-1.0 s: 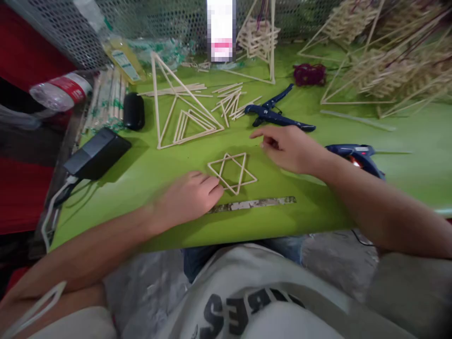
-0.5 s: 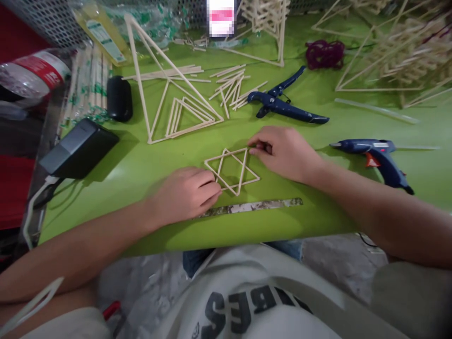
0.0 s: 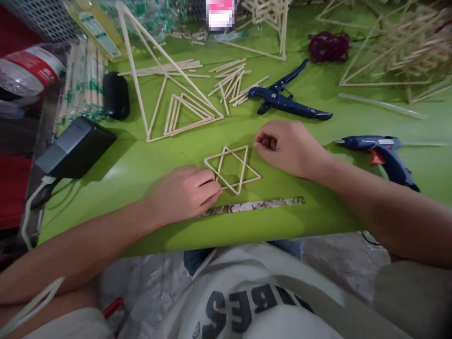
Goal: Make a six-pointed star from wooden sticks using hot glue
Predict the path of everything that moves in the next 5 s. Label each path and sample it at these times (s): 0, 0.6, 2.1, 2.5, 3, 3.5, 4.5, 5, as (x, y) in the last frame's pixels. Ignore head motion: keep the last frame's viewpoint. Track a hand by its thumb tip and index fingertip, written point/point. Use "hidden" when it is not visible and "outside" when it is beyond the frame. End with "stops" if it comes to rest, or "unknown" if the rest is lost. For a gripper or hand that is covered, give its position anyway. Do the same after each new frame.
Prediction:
left hand: (220, 188)/(215, 192) (219, 190)/(215, 192) (220, 190)/(214, 192) (220, 192)/(214, 192) (240, 193)/(243, 160) (249, 175)/(249, 179) (232, 163)/(233, 169) (244, 166)/(244, 167)
right hand: (261, 146)/(261, 152) (330, 80)/(328, 96) (268, 169)/(275, 170) (269, 172)/(275, 174) (259, 184)/(263, 183) (270, 199)/(265, 183) (258, 167)/(258, 171) (249, 184)/(260, 175)

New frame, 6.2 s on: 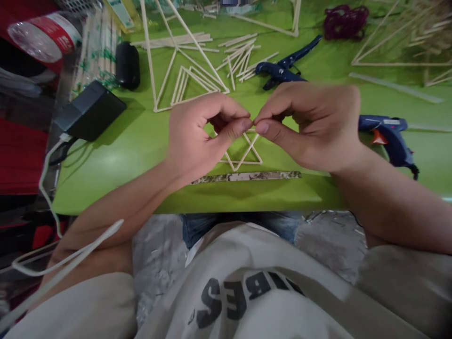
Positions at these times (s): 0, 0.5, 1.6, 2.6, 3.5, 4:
left hand: (255, 116)/(244, 125) (259, 116)/(241, 129) (263, 104)/(242, 121) (244, 124)/(241, 124) (276, 227)/(314, 228) (281, 243)/(275, 217)
right hand: (252, 138)/(261, 135) (254, 155)/(253, 157) (283, 71)/(270, 88) unknown

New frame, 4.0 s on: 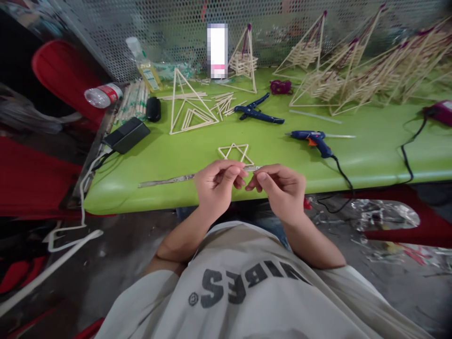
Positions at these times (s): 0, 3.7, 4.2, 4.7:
left hand: (242, 165)/(244, 168) (186, 212)/(182, 211) (189, 199)/(184, 196) (173, 221)/(166, 217)
right hand: (256, 174)/(254, 177) (252, 126)/(258, 130) (252, 126)/(257, 131) (254, 128)/(256, 133)

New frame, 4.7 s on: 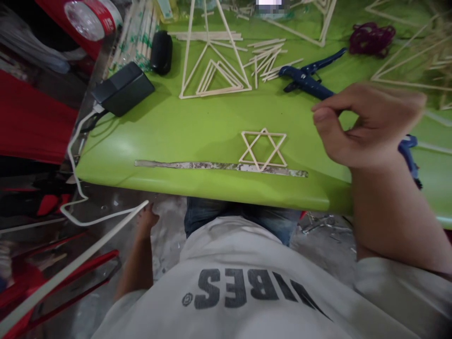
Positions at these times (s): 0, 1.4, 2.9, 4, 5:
six-pointed wooden stick star: (263, 149) (260, 124) (260, 122) (261, 125) (262, 126)
left hand: (175, 198)/(169, 192) (240, 107)/(244, 113) (246, 139)/(244, 146) (245, 138)/(243, 145) (249, 137)/(244, 146)
right hand: (315, 112)/(312, 121) (282, 136)/(279, 145) (281, 116)/(282, 123) (276, 134)/(272, 143) (324, 87)/(324, 94)

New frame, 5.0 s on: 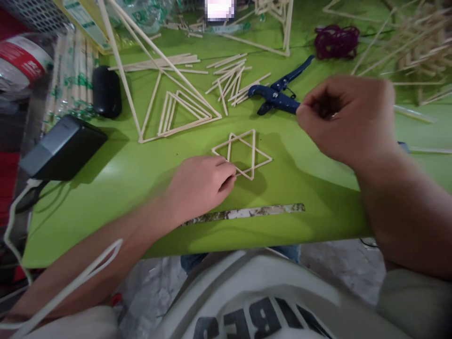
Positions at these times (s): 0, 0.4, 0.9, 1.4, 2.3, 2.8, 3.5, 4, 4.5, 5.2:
six-pointed wooden stick star: (242, 154) (242, 154) (241, 154) (241, 154) (238, 152) (237, 143) (252, 124) (247, 136) (250, 144) (236, 150)
left hand: (230, 174)/(228, 183) (229, 174)/(226, 183) (229, 174)/(226, 183) (229, 171)/(229, 177) (214, 163)/(208, 171) (224, 159)/(222, 166) (231, 152)/(229, 149) (232, 158)/(228, 154) (234, 159)/(229, 155) (225, 156)/(229, 163)
right hand: (301, 111)/(303, 119) (260, 150)/(262, 157) (268, 142)/(275, 147) unknown

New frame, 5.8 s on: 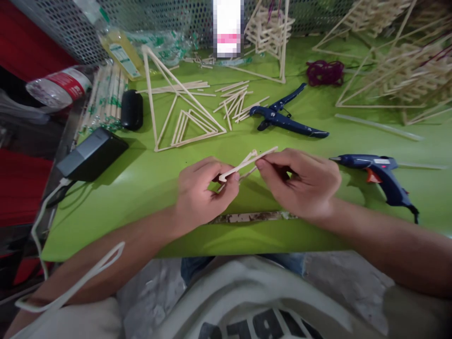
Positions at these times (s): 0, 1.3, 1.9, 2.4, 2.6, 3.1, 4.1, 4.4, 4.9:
six-pointed wooden stick star: (246, 167) (248, 176) (238, 159) (240, 164) (242, 165) (242, 166) (239, 147) (238, 149) (236, 151)
left hand: (235, 173)/(231, 184) (235, 180)/(236, 185) (232, 158)/(232, 163) (233, 161)/(233, 167) (235, 162)/(234, 169) (234, 161)/(232, 171) (223, 149)/(226, 155) (225, 153)/(227, 154) (227, 153)/(226, 159)
right hand: (258, 163)/(255, 172) (272, 167)/(269, 178) (289, 120)/(298, 147) (269, 148)/(273, 154) (272, 147)/(277, 156) (273, 153)/(280, 157) (252, 167)/(283, 177) (250, 171)/(284, 181) (257, 172)/(285, 186)

